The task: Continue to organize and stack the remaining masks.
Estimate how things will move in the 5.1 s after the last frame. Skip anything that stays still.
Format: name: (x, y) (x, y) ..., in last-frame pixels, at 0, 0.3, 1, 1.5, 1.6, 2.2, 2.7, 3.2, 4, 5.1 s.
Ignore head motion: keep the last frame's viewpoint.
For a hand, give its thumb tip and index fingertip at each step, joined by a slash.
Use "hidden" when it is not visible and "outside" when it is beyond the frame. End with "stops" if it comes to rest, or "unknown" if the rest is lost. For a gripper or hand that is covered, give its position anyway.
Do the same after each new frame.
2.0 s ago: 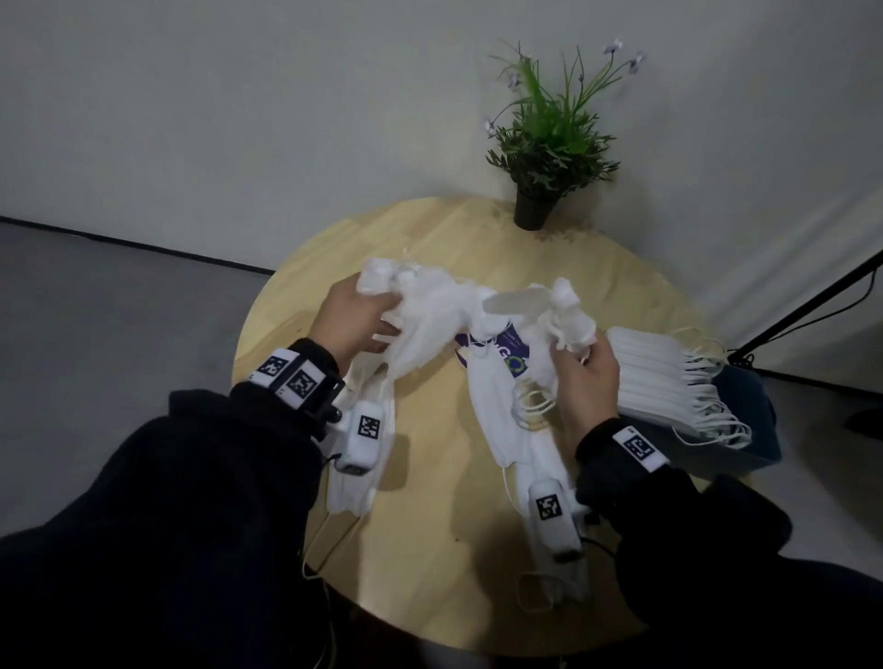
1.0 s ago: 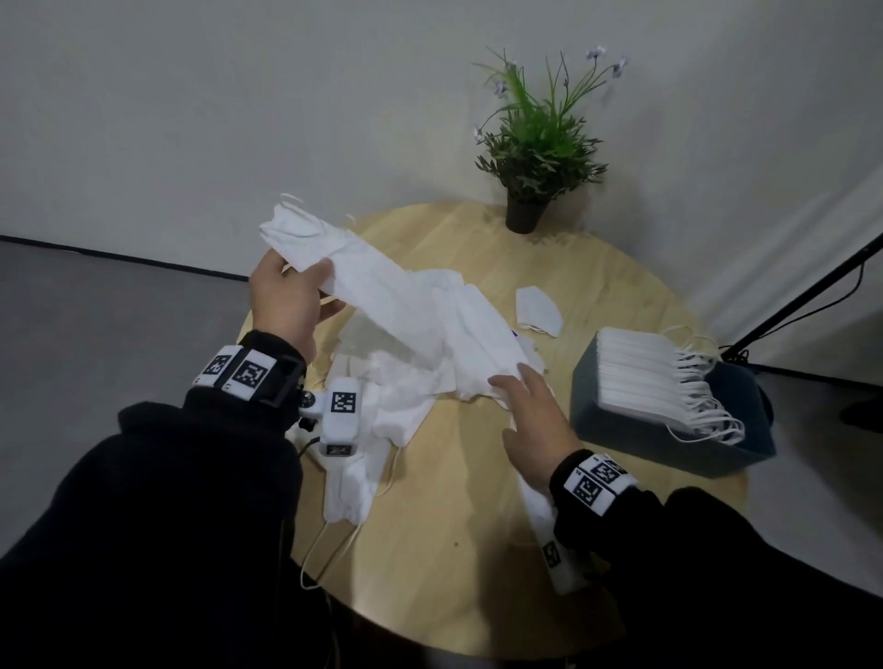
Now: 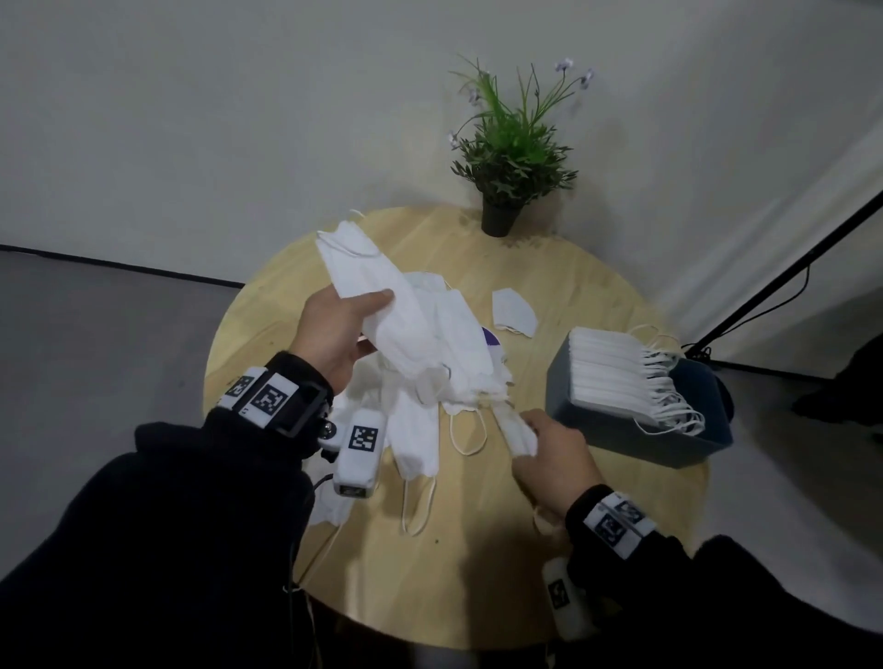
white fish-shaped mask: (379, 297) (408, 327) (413, 343) (402, 324) (409, 307) (474, 345) (420, 325) (433, 367) (501, 525) (499, 502)
white fish-shaped mask: (519, 436) (503, 382) (503, 380) (502, 396) (499, 383) (494, 367) (435, 353) (443, 395) hidden hidden
white fish-shaped mask: (414, 421) (414, 421) (414, 421) (414, 421) (414, 421) (414, 421) (414, 421) (414, 421) (414, 421) (436, 371)
left hand: (389, 296)/(388, 283) (412, 324)/(414, 313) (413, 335)/(418, 320) (395, 310)/(396, 299) (398, 306)/(396, 300) (448, 353)/(448, 343) (406, 329)/(398, 306) (338, 299)/(311, 272) (395, 478)/(411, 462) (403, 354)/(403, 334)
right hand: (526, 459)/(519, 423) (506, 387)/(499, 375) (533, 374)/(487, 349) (503, 384)/(497, 363) (513, 379)/(509, 352) (503, 361)/(486, 335) (572, 355)/(572, 371) (534, 381)/(566, 402) (557, 517)/(567, 469) (508, 528)/(462, 463)

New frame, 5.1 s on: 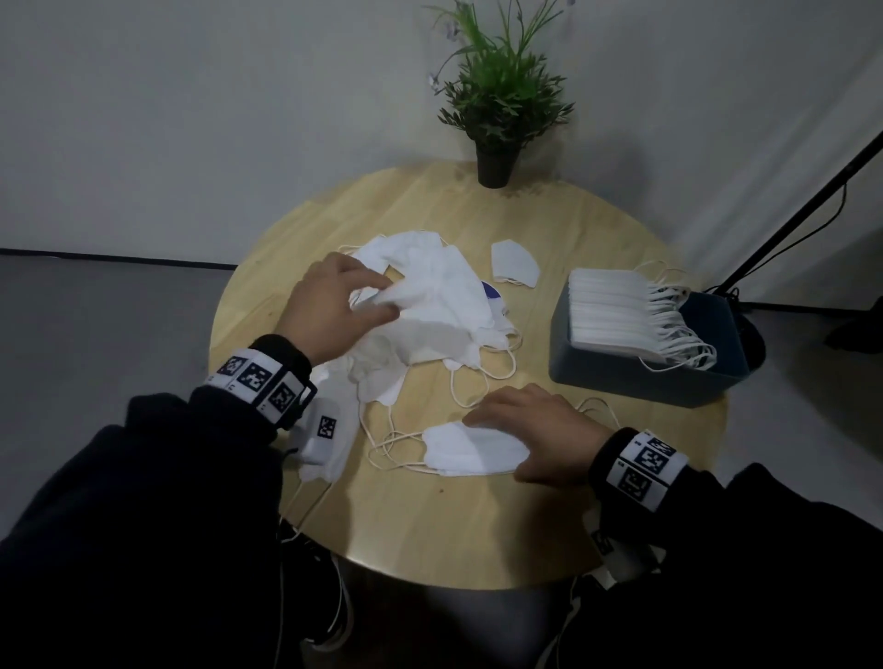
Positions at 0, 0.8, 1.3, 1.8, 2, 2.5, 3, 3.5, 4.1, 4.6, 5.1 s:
white fish-shaped mask: (414, 314) (549, 377) (496, 361) (512, 443) (513, 443) (507, 446) (507, 441) (498, 445) (481, 443) stops
white fish-shaped mask: hidden hidden hidden hidden hidden hidden hidden hidden (392, 351) (438, 265) (497, 245)
white fish-shaped mask: hidden hidden hidden hidden hidden hidden hidden hidden (353, 400) (392, 350) (424, 328)
left hand: (394, 309)/(392, 289) (433, 386)/(430, 387) (372, 306)/(366, 309) (411, 432)/(407, 413) (439, 432)/(432, 387) (461, 483)/(472, 443) (447, 466)/(453, 440) (443, 433)/(435, 410) (363, 393)/(359, 338) (348, 300)/(347, 275) (433, 328)/(432, 295)
right hand: (513, 474)/(464, 414) (585, 360)/(577, 359) (640, 355)/(636, 362) (591, 409)/(592, 423) (578, 413)/(594, 376) (552, 469)/(523, 412) (540, 469)/(521, 405) (524, 476)/(503, 388) (402, 377)/(407, 362) (436, 328)/(472, 296) (483, 314)/(493, 282)

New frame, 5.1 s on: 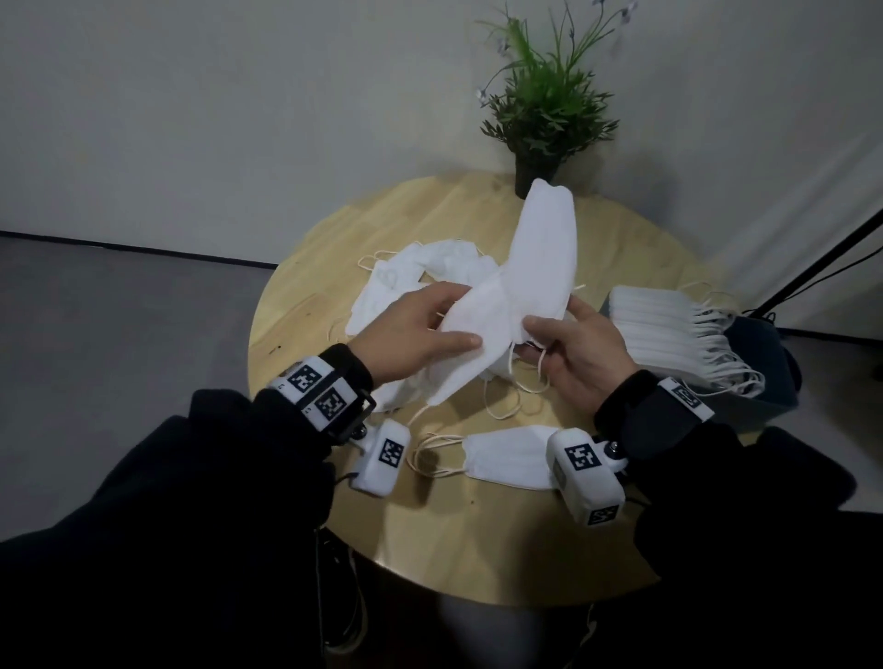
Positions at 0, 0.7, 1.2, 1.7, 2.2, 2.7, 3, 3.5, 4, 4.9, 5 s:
white fish-shaped mask: (542, 259) (492, 280) (515, 327) (515, 306) (487, 357) (466, 358) (457, 346) (524, 446) (538, 460) stops
white fish-shaped mask: (466, 338) (460, 319) (427, 302) (478, 322) (478, 362) (458, 366) (449, 358) (528, 462) hidden hidden hidden
left hand: (476, 340)/(475, 306) (447, 308)/(472, 308) (422, 300)/(425, 283) (483, 335)/(487, 324) (443, 281)/(452, 267) (372, 259)/(371, 232) (335, 251)/(336, 231) (413, 427)/(417, 410) (457, 436)/(444, 417) (511, 482)/(511, 433) (497, 398)/(490, 369)
right hand: (525, 327)/(535, 296) (548, 345)/(518, 311) (510, 343)/(512, 327) (528, 326)/(505, 322) (499, 380)/(485, 356) (502, 404)/(497, 388) (542, 391)/(540, 399) (651, 431)/(644, 418) (629, 442)/(634, 419) (566, 499)/(548, 407) (535, 463)/(532, 391)

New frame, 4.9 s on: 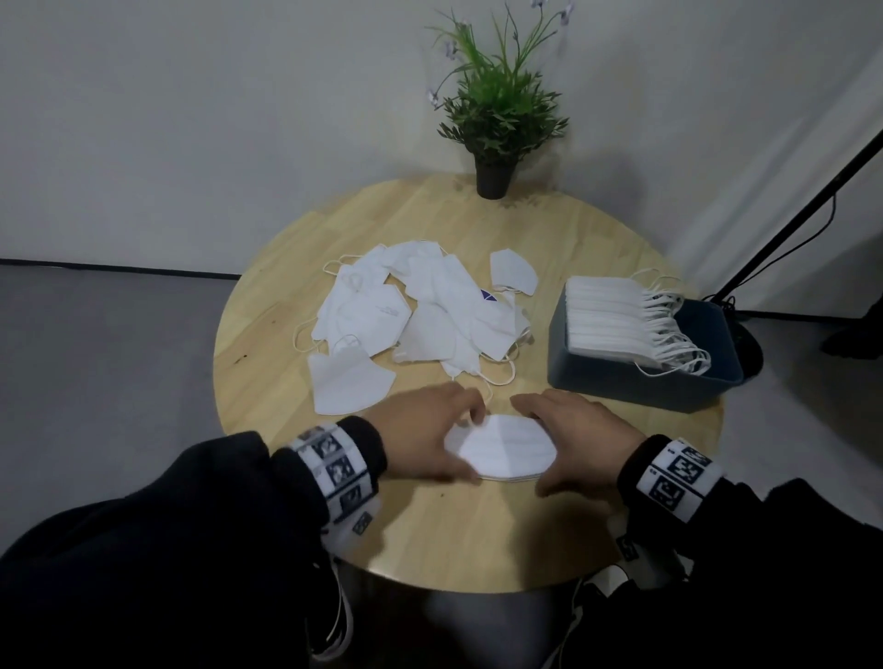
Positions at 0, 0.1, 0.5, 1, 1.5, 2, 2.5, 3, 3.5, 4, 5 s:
white folded cone mask: (370, 317) (370, 317) (371, 313) (420, 252) (529, 353) (518, 331) (629, 288) (639, 333) (648, 345) (649, 347) (630, 342)
left hand: (476, 471)/(474, 424) (459, 391)/(452, 364) (374, 361)/(353, 302) (400, 272)/(409, 242) (468, 358)/(466, 368) (472, 350)/(463, 343) (546, 300)/(557, 296) (569, 324)/(586, 318) (597, 333)/(598, 335) (577, 328)/(584, 330) (565, 321)/(568, 327)
right hand: (530, 484)/(511, 397) (497, 451)/(494, 382) (441, 291)/(450, 275) (444, 261)/(446, 258) (558, 343)/(549, 347) (647, 349)/(654, 354) (675, 365)/(641, 347) (663, 368)/(661, 329) (640, 372)/(671, 354) (704, 344)/(709, 341) (695, 338)/(693, 317)

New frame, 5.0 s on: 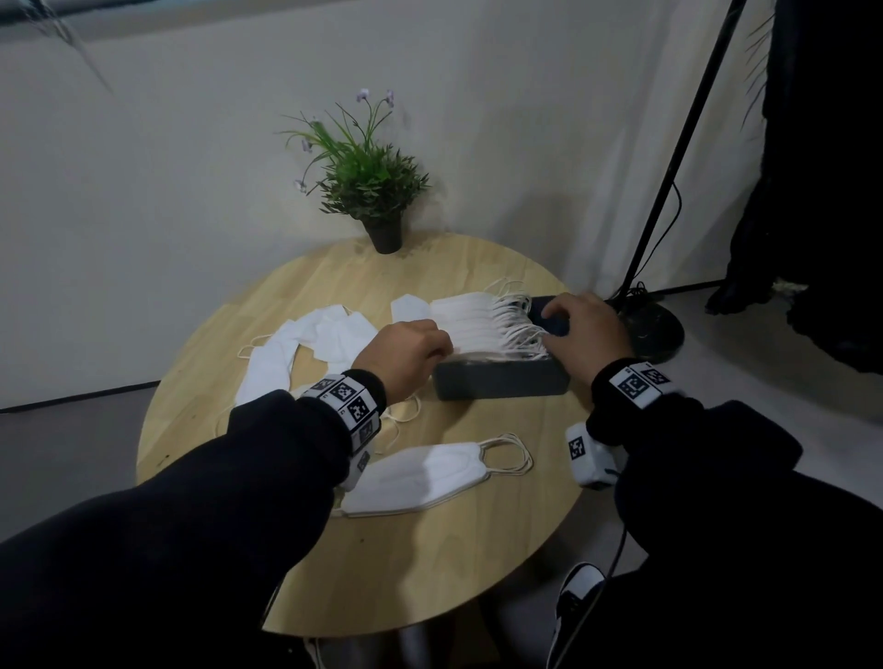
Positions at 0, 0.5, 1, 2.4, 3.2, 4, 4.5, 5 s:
white folded cone mask: (331, 394) (331, 394) (331, 394) (331, 394) (331, 394) (331, 394) (333, 379) (355, 432)
white fish-shaped mask: (268, 367) (268, 367) (268, 367) (268, 367) (268, 367) (261, 374) (242, 362) (234, 333)
white fish-shaped mask: hidden hidden (369, 355) (369, 355) (369, 355) (367, 349) (355, 339) (341, 341)
left hand: (436, 352)/(441, 356) (440, 341)/(446, 356) (439, 340)/(440, 358) (514, 390)/(470, 308) (273, 411)/(278, 406) (263, 387)/(255, 391) (253, 391)/(245, 386) (235, 366)/(231, 355)
right hand: (551, 338)/(545, 320) (504, 304)/(525, 330) (503, 310)/(491, 334) (507, 298)/(498, 331) (414, 407)/(422, 424) (370, 404)/(397, 361) (395, 355)/(387, 356) (338, 373)/(367, 338)

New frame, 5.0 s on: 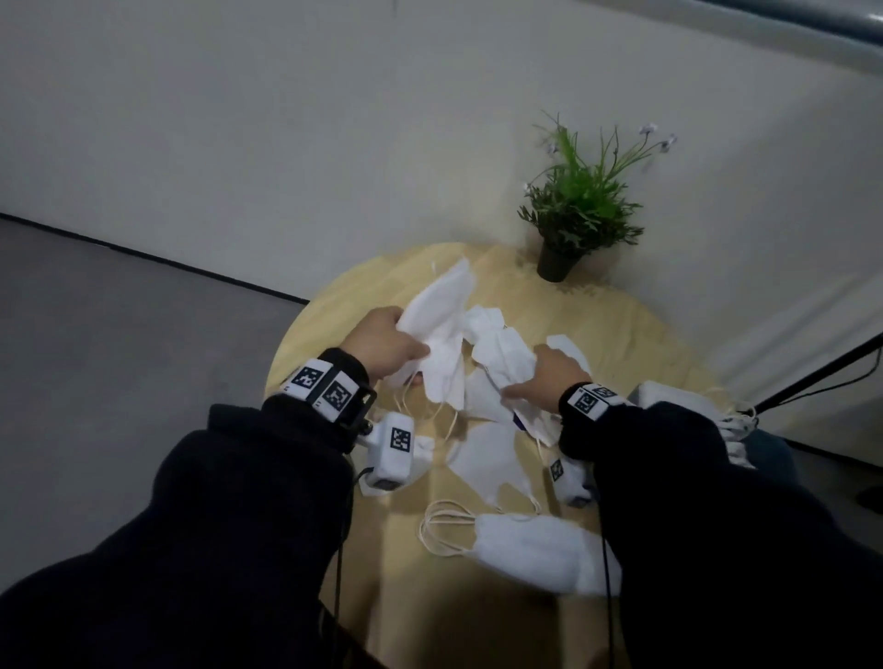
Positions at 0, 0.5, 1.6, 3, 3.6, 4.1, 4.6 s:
white fish-shaped mask: (436, 314) (428, 356) (516, 404) (552, 373) (579, 434) (556, 464) (614, 520)
white fish-shaped mask: (508, 361) (533, 322) (553, 401) (602, 411) (601, 434) (561, 483) (602, 534)
left hand: (423, 348)/(418, 332) (404, 349)/(403, 339) (527, 401)/(501, 377) (535, 380)/(518, 333) (561, 431)/(567, 420) (517, 447)/(541, 432) (515, 466)/(522, 461)
right hand: (499, 395)/(532, 369) (538, 321)/(573, 329) (530, 435)/(538, 400) (609, 419)/(590, 416) (581, 461)/(568, 429) (652, 438)/(640, 443) (714, 494)/(760, 522)

